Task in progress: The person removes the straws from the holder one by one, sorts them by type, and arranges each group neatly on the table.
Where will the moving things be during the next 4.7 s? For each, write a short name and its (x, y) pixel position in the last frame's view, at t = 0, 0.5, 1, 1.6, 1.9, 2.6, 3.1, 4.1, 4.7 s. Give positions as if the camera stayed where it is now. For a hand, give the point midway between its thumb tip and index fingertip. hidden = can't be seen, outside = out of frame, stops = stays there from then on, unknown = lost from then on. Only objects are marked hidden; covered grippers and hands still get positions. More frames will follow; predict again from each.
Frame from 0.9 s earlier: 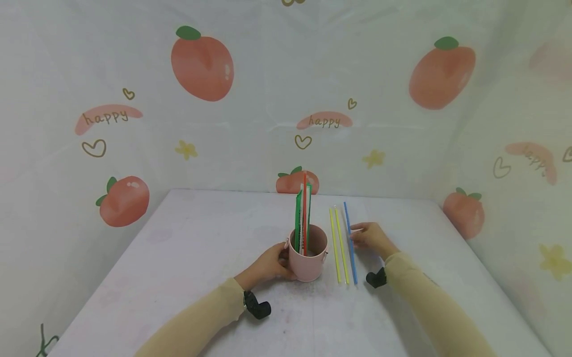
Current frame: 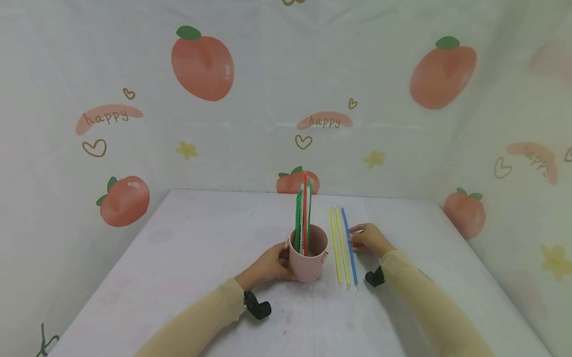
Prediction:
right hand: (349, 237) (349, 238) (349, 238) (349, 238) (349, 238) (349, 238) (349, 238) (348, 219) (330, 204)

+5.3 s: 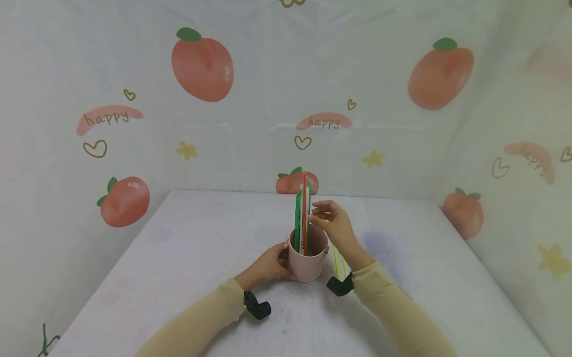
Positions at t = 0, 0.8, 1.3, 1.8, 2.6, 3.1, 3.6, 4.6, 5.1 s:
red straw: (305, 215) (304, 215) (303, 214) (303, 211) (321, 202) (337, 182) (353, 183) (360, 224) (360, 238)
right hand: (308, 212) (302, 217) (300, 218) (301, 217) (319, 200) (338, 171) (354, 170) (359, 210) (357, 225)

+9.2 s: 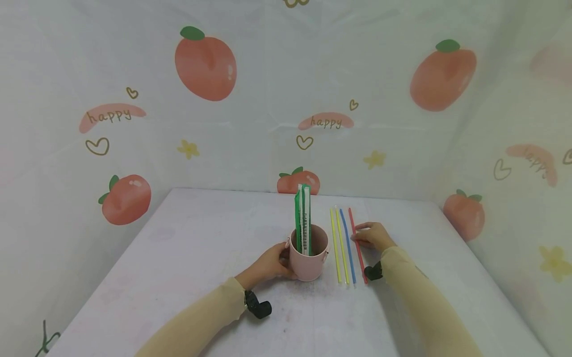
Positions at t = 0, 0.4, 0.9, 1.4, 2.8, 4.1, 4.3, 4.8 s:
red straw: (358, 245) (358, 245) (358, 245) (357, 222) stops
right hand: (353, 234) (354, 235) (355, 232) (348, 211) (309, 211) (306, 219) stops

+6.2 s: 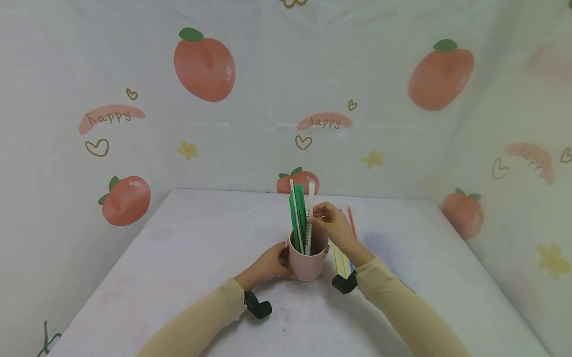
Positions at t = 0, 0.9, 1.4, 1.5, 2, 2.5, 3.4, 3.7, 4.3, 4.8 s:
white paper-wrapped straw: (310, 218) (315, 217) (312, 220) (311, 220) (309, 220) (311, 219) (320, 217) (324, 217) stops
right hand: (308, 217) (313, 213) (310, 218) (309, 219) (306, 220) (308, 216) (318, 210) (323, 207) (323, 208) (324, 203)

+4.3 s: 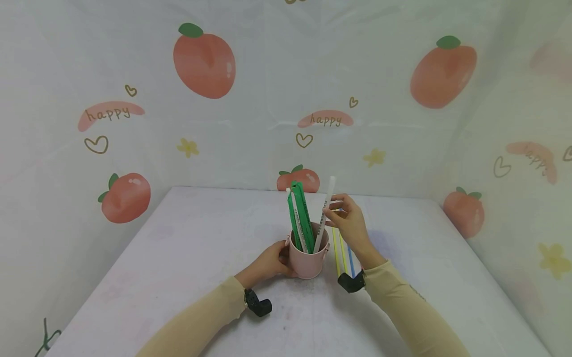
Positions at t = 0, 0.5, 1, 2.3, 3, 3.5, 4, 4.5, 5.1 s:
white paper-wrapped straw: (324, 215) (325, 212) hidden (370, 240) (366, 243) stops

